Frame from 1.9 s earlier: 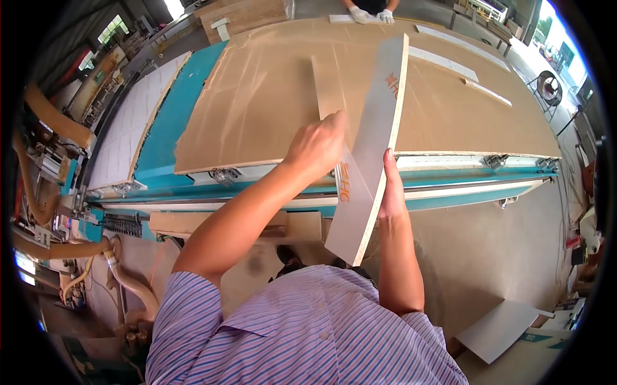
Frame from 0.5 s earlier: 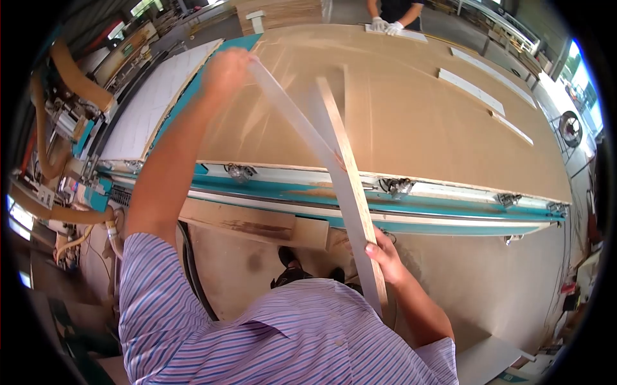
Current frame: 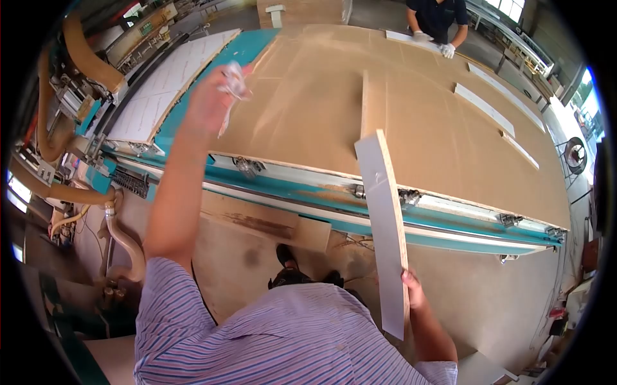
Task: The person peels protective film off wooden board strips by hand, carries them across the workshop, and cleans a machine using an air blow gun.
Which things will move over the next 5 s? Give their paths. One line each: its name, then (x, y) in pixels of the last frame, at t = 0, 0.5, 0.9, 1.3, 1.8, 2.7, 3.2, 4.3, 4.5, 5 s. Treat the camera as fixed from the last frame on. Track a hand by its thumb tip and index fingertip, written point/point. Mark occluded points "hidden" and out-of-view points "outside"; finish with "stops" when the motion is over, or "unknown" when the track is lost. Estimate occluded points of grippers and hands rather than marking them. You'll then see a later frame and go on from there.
white laminated board strip: (389, 229) (394, 222) (391, 224) (381, 227) (373, 220) (425, 234) (401, 139) (386, 112) stops
clear protective film with orange print: (233, 87) (335, 160) (347, 136) (326, 128) (340, 146) (183, 119) (251, 268) (273, 246) (279, 239) (395, 201)
left hand: (228, 78)/(236, 75) (374, 164)/(361, 162) (384, 171)/(377, 169) (355, 150)/(349, 153) (338, 130)/(337, 138) (175, 99)/(177, 102) (250, 259)/(246, 257) (271, 248)/(273, 250) (275, 234)/(279, 238) (400, 196)/(395, 195)
right hand: (405, 274)/(385, 265) (413, 273)/(385, 264) (410, 277)/(382, 267) (406, 267)/(373, 262) (398, 270)/(372, 259) (445, 257)/(414, 252) (406, 129)/(394, 137) (382, 103)/(387, 110) (386, 104)/(392, 107) (399, 205)/(401, 199)

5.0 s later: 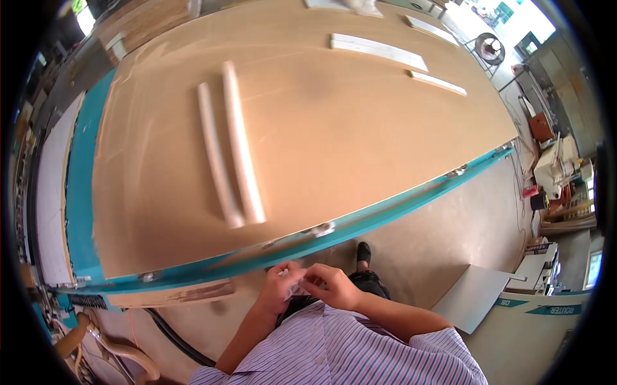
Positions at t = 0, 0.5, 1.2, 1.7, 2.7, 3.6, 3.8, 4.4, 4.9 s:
white laminated board strip: (379, 54) (379, 54) (379, 54) (374, 59) (399, 51) (430, 85) (431, 97) (421, 98) (423, 97)
clear protective film with orange print: (296, 284) (427, 209) (422, 162) (442, 165) (433, 180) (435, 177) (450, 149) hidden hidden
left hand: (301, 272)/(294, 275) (423, 203)/(419, 197) (419, 160)/(413, 152) (438, 163)/(430, 159) (441, 181)/(435, 176) (434, 168)/(431, 165) (456, 142)/(452, 143) (468, 137)/(462, 136) (470, 134)/(467, 135)
right hand: (303, 289)/(302, 276) (433, 208)/(434, 203) (436, 138)/(431, 130) (420, 70)/(420, 60) (436, 54)/(434, 58) (471, 114)/(456, 123) (468, 119)/(454, 127) (461, 129)/(449, 138) (463, 125)/(451, 137)

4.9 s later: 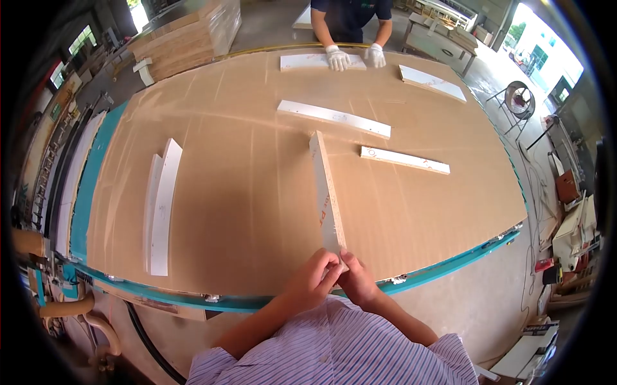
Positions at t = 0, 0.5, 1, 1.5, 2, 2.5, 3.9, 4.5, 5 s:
white laminated board strip: (328, 195) (322, 195) (315, 196) (322, 201) (337, 204) (334, 211) (338, 212) (346, 208) (348, 208)
clear protective film with orange print: hidden hidden hidden hidden hidden hidden (325, 224) (337, 214) (329, 190)
left hand: (339, 268)/(336, 267) (333, 267)/(332, 266) (331, 274)/(327, 269) (328, 271)/(325, 271) (332, 264)/(331, 263) (330, 253)/(328, 252) (323, 227)/(315, 226) (346, 204)/(335, 208) (318, 176)/(313, 175)
right hand: (345, 250)/(326, 260) (340, 250)/(320, 260) (336, 253)/(314, 261) (334, 246)/(313, 259) (337, 243)/(322, 260) (344, 237)/(328, 254) (357, 238)/(336, 244) (368, 237)/(346, 244) (377, 237)/(358, 244)

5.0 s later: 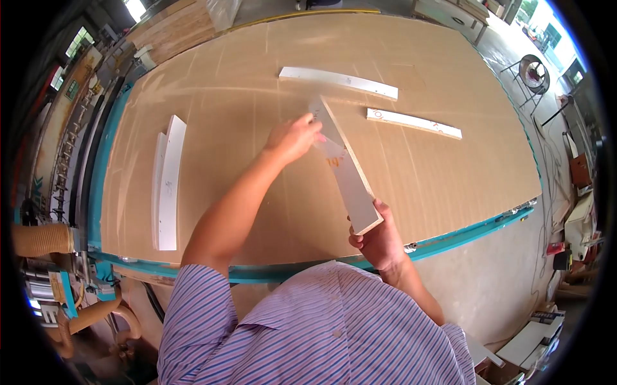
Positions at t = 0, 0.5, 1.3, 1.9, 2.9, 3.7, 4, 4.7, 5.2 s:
white laminated board strip: (341, 162) (323, 163) (342, 168) (314, 189) (297, 187) (193, 183) (201, 179) stops
clear protective film with orange print: (330, 149) (258, 99) (186, 137) (194, 144) (130, 224) hidden hidden (237, 306) (278, 289)
left hand: (318, 135)/(313, 135) (243, 87)/(239, 87) (150, 117)/(173, 107) (170, 129)/(183, 127) (118, 211)/(116, 205) (272, 336)/(272, 322) (269, 332)/(271, 325) (227, 299)/(236, 304) (268, 282)/(276, 281)
right hand: (379, 197)/(360, 205) (395, 231)/(371, 238) (427, 259)/(399, 251) (400, 279)/(377, 263) (362, 261)/(364, 248) (198, 220)/(208, 230) (205, 220)/(219, 221) (272, 189)/(277, 190) (365, 94)/(368, 79)

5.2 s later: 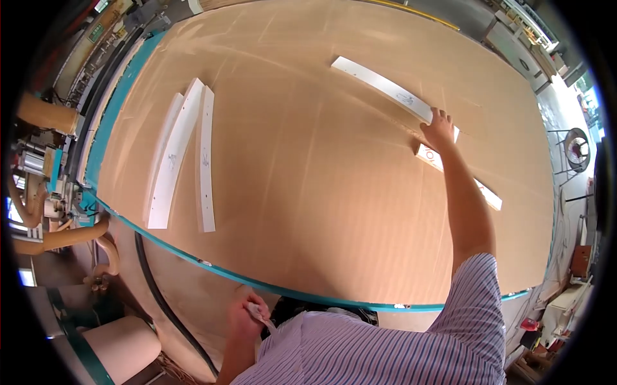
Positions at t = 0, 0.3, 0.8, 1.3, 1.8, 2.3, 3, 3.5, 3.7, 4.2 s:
white laminated board strip: (398, 94) (385, 87) (383, 132) (327, 201) (290, 254) (288, 281) (288, 278) (300, 279) stops
clear protective film with orange print: (257, 314) (286, 330) (264, 336) (240, 342) (181, 282) (193, 273) (189, 284) (189, 293) (189, 296) (194, 298)
left hand: (249, 302)/(258, 305) (282, 327)/(291, 318) (280, 344)/(290, 334) (235, 335)/(248, 342) (172, 266)/(174, 275) (165, 227)/(190, 248) (171, 257)/(183, 262) (172, 269)/(183, 274) (173, 271)/(181, 277) (178, 270)/(184, 274)
right hand: (425, 124)/(433, 108) (426, 116)/(429, 100) (411, 161)/(401, 156) (345, 255)/(328, 246) (304, 324)/(303, 309) (300, 349)/(305, 333) (302, 352)/(308, 342) (313, 352)/(320, 343) stops

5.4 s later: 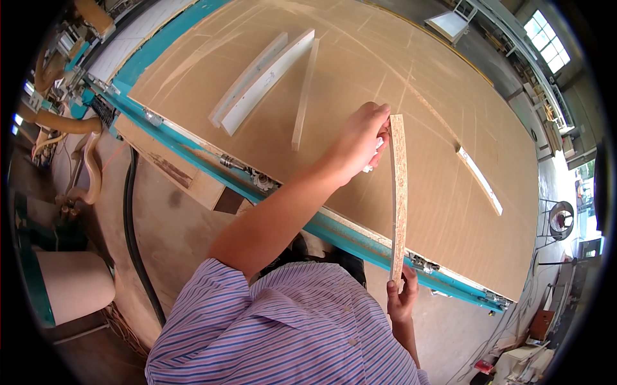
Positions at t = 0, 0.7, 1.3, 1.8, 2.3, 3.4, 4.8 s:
white laminated board strip: (399, 199) (398, 195) (396, 196) (396, 199) (395, 205) (391, 192) (394, 187)
clear protective film with orange print: (373, 159) (373, 155) (372, 152) (371, 165) (370, 164) (359, 187) hidden
left hand: (384, 111)/(386, 129) (381, 112)/(383, 128) (373, 112)/(374, 122) (379, 120)/(380, 128) (371, 118)/(377, 136) (382, 148)/(377, 163) (399, 138)/(391, 138)
right hand: (388, 281)/(400, 265) (384, 278)/(399, 262) (386, 280)/(402, 264) (385, 281)/(401, 266) (382, 284)/(394, 268) (381, 277)/(393, 261) (385, 259)/(390, 242)

